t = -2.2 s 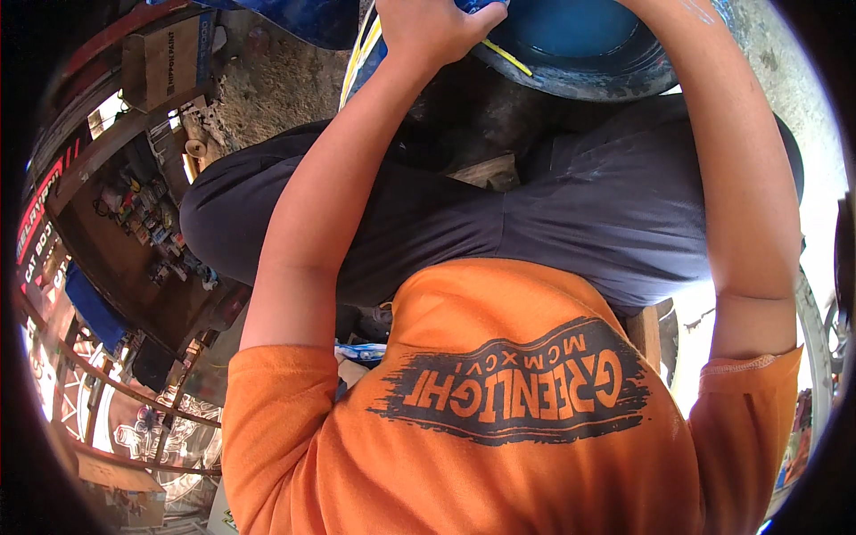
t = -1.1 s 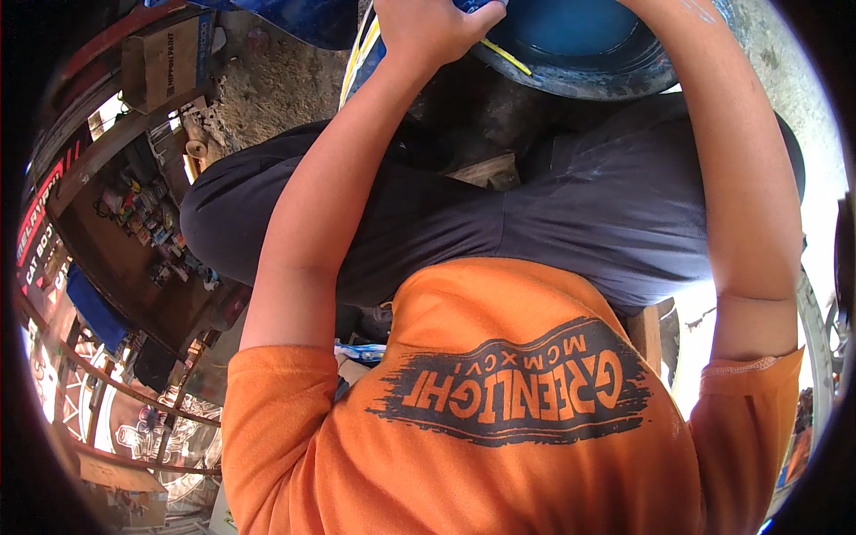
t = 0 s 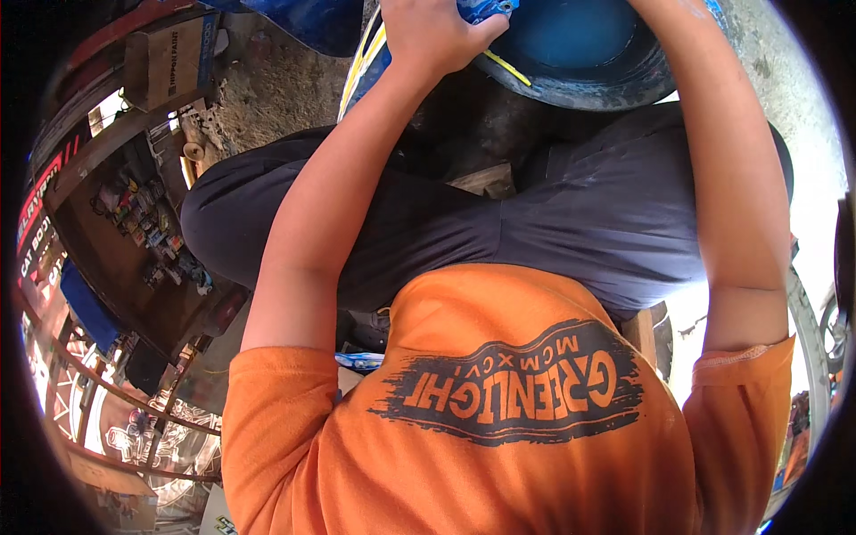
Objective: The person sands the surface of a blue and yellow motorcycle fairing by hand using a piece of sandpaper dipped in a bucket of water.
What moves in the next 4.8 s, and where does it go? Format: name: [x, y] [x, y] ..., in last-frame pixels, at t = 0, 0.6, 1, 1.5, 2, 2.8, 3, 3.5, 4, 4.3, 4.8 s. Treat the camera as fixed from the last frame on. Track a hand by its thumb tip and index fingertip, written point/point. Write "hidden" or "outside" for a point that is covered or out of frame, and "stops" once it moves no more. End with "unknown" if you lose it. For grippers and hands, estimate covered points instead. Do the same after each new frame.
blue and yellow motorcycle fairing: [476, 7] [478, 4] [476, 1] outside outside outside outside outside outside outside outside

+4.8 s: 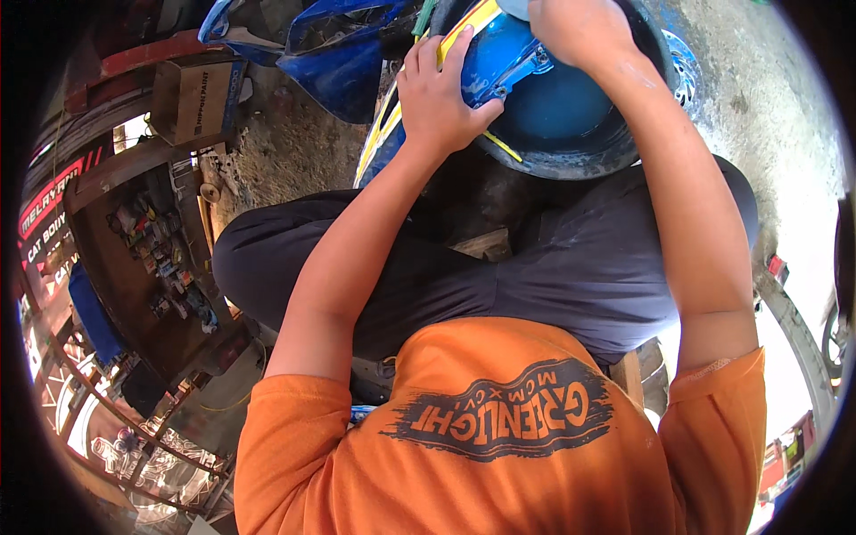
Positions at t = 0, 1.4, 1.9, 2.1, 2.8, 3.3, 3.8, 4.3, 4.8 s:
round grey-blue sandpaper disc: [516, 4] [500, 11] outside outside outside outside [495, 9] outside [488, 14]

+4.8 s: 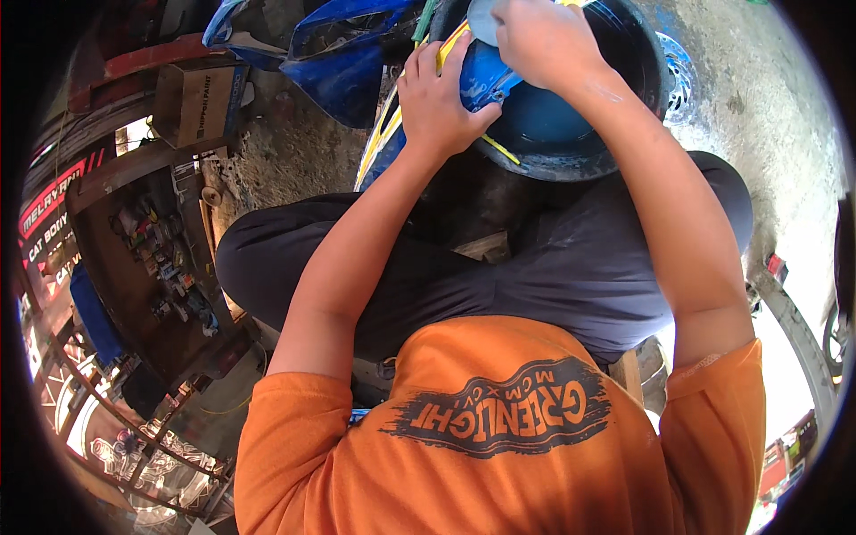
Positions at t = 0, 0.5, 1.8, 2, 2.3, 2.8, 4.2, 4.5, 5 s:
round grey-blue sandpaper disc: [490, 19] outside [502, 21] outside outside [502, 14] [498, 21] [502, 18] [519, 9]
right hand: [520, 22]/[534, 22] outside [534, 20]/[523, 5] [552, 6]/outside outside [533, 21]/[518, 1] [530, 19]/[528, 14] [529, 25]/[527, 16] [546, 10]/[535, 1]

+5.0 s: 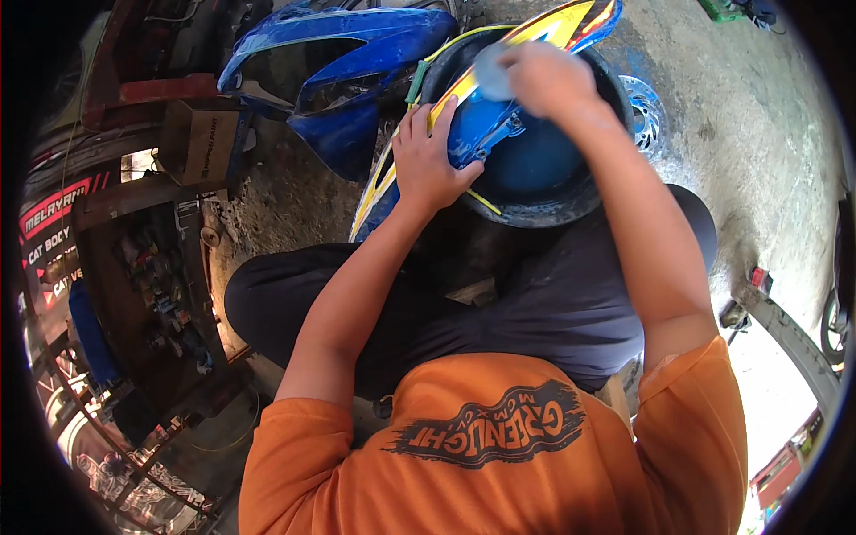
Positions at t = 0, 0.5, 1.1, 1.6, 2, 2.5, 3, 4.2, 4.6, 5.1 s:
blue and yellow motorcycle fairing: [467, 123] [468, 121] [466, 123] [469, 122] [465, 127] [461, 132] [465, 119] [468, 121] [432, 160] [449, 148]
round grey-blue sandpaper disc: [498, 71] [533, 47] [495, 78] [541, 55] [511, 73] [476, 104] [535, 49] [521, 67] [509, 93] [495, 99]
right hand: [521, 71]/[512, 62] [539, 68]/[539, 58] [523, 77]/[515, 66] [543, 75]/[541, 67] [530, 88]/[527, 79] [516, 95]/[500, 85] [546, 68]/[537, 54] [549, 74]/[519, 52] [533, 92]/[511, 74] [517, 99]/[500, 83]

